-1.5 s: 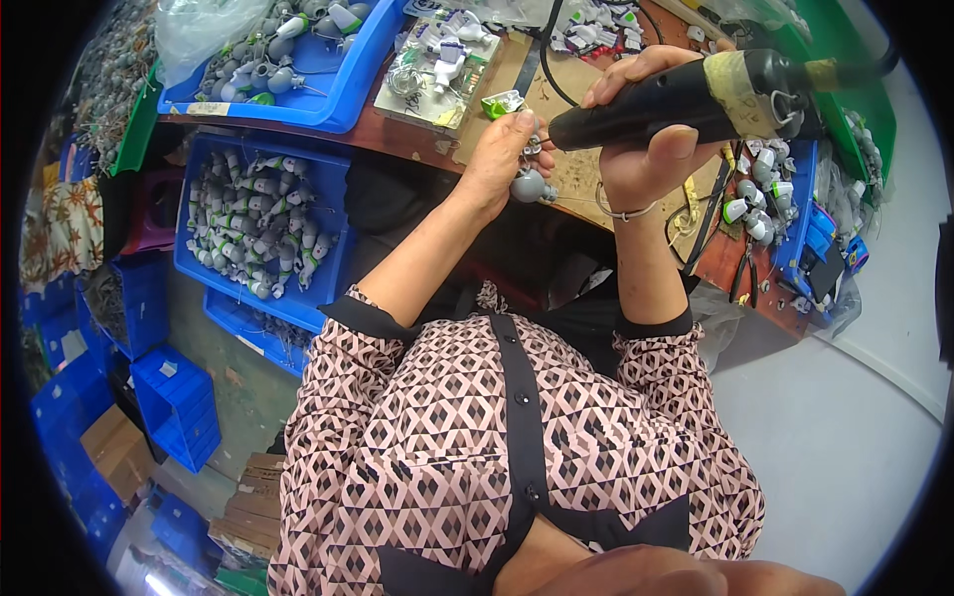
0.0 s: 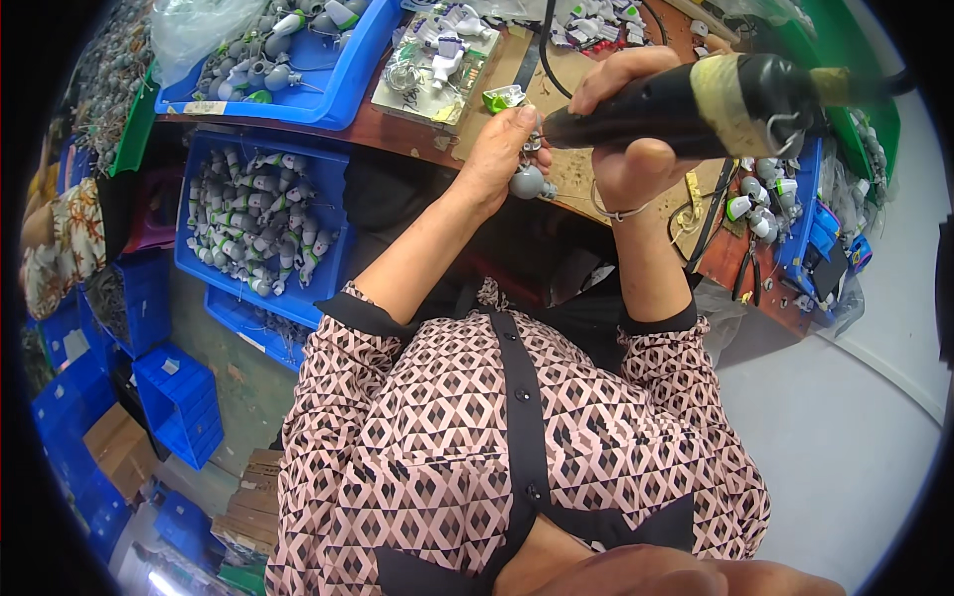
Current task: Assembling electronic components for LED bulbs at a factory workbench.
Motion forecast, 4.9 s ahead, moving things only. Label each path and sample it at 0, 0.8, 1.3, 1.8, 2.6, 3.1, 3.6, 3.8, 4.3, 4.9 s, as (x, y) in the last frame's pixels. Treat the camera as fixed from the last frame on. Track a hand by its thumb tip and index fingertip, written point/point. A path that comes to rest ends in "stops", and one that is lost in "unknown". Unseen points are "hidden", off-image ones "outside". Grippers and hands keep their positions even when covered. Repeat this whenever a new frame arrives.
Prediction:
black electric screwdriver with taped body: (689, 107) (659, 82) (647, 46) (667, 81) stops
gray ball-jointed plastic assembly with green-white tip: (525, 142) (513, 143) (517, 134) (522, 136) (534, 129) (549, 138) (568, 151) (574, 156) stops
left hand: (531, 104)/(544, 124) (522, 104)/(535, 116) (484, 90)/(534, 95) (503, 101)/(521, 107) (505, 103)/(529, 99) (532, 150)/(533, 129) (556, 145)/(565, 139) (552, 166)/(559, 162) (557, 165)/(580, 147) (562, 168)/(577, 151)
right hand: (662, 159)/(623, 64) (631, 125)/(641, 23) (628, 48)/(648, 19) (533, 175)/(557, 132) (536, 176)/(572, 134) (571, 178)/(591, 146) (584, 190)/(601, 158) (598, 179)/(621, 152) (594, 177)/(608, 142) (604, 164)/(610, 138)

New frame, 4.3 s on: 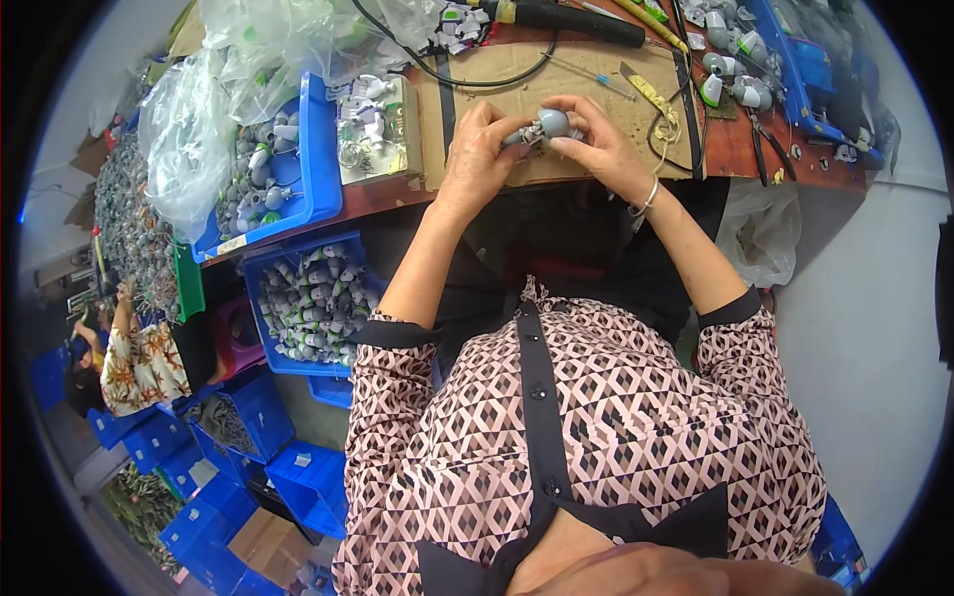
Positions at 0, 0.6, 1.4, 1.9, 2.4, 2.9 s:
left hand: (520, 150)/(528, 124) (526, 151)/(529, 129) (535, 135)/(530, 128) (527, 151)/(520, 130) stops
right hand: (553, 143)/(546, 106) (558, 126)/(551, 101) (550, 127)/(533, 98) (558, 127)/(560, 116) (539, 110)/(561, 132) (538, 109)/(569, 135)

